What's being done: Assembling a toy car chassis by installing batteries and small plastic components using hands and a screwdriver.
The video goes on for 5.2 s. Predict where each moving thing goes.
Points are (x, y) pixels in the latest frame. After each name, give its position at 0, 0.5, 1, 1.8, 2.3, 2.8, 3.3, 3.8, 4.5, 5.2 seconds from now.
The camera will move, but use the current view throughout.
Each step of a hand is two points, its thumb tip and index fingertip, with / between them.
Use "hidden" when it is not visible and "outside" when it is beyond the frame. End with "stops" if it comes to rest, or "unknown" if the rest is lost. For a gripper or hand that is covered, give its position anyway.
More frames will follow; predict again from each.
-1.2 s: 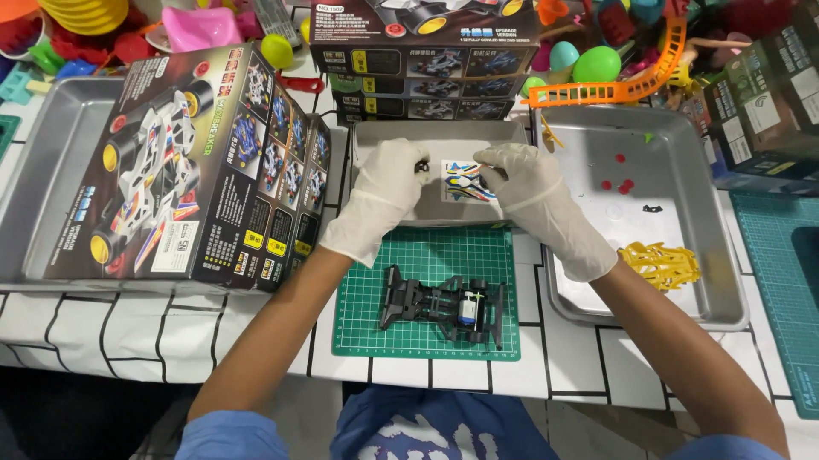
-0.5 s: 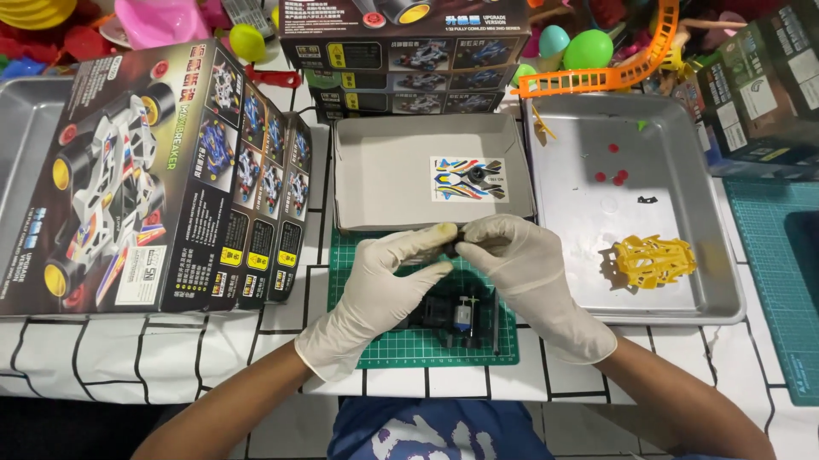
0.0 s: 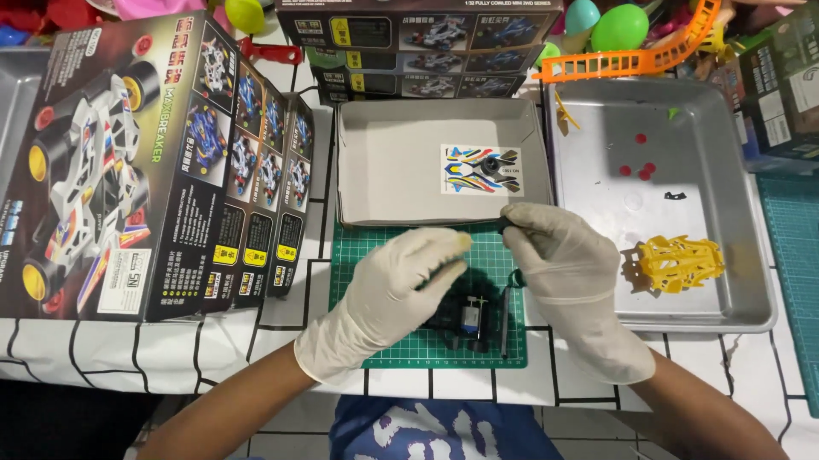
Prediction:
small black wheel hub: hidden hidden hidden (457, 247) (472, 268) (473, 263) (475, 282) (473, 267) (454, 227) (437, 193)
black rubber tire: (517, 277) (516, 277) (470, 268) (462, 254) (473, 269) (473, 264) (474, 282) (473, 268) (454, 230) (436, 196)
left hand: (466, 255)/(467, 239) (467, 274)/(466, 266) (465, 277)/(468, 250) (462, 263)/(460, 233) (477, 288)/(465, 260) (484, 289)/(471, 235) (476, 291)/(474, 264) (465, 274)/(471, 251) (417, 198)/(434, 161) (438, 205)/(448, 161)
right hand: (511, 233)/(511, 214) (526, 279)/(507, 273) (482, 276)/(475, 254) (469, 262)/(467, 245) (486, 264)/(494, 257) (487, 264)/(498, 254) (476, 284)/(483, 258) (484, 271)/(488, 248) (470, 193)/(472, 188) (517, 220)/(499, 208)

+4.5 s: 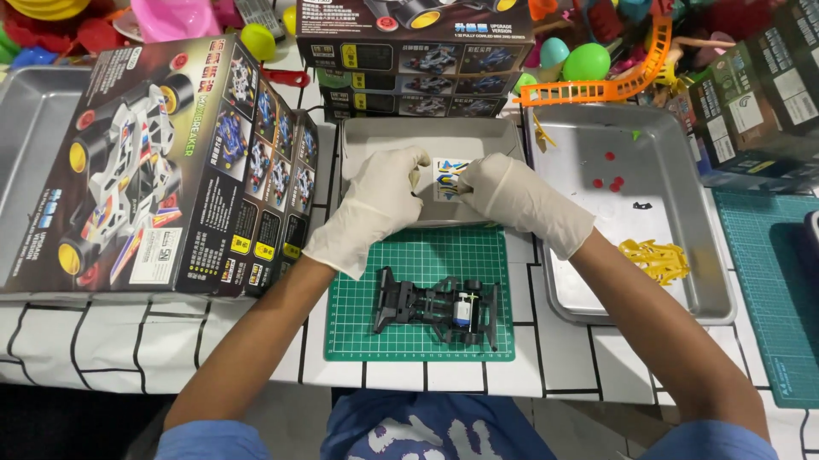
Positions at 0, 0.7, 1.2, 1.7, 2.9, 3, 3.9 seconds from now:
small black wheel hub: (447, 221) (432, 192) (453, 240) (448, 234) (456, 244) (455, 248) hidden
black rubber tire: (447, 221) (432, 192) (453, 240) (448, 233) (456, 242) (455, 247) hidden
thin metal axle: hidden (490, 226) (468, 251) (477, 247) (460, 257) (459, 259) hidden
left hand: (413, 202)/(428, 169) (433, 203)/(442, 165) (462, 248)/(462, 219) (460, 242)/(474, 222) (453, 255)/(465, 221) (454, 259)/(465, 224) (459, 334)/(460, 295)
right hand: (461, 198)/(462, 196) (503, 218)/(487, 209) (480, 254)/(469, 253) (490, 253)/(483, 258) (483, 271)/(477, 268) (480, 267)/(467, 282) (478, 318)/(481, 307)

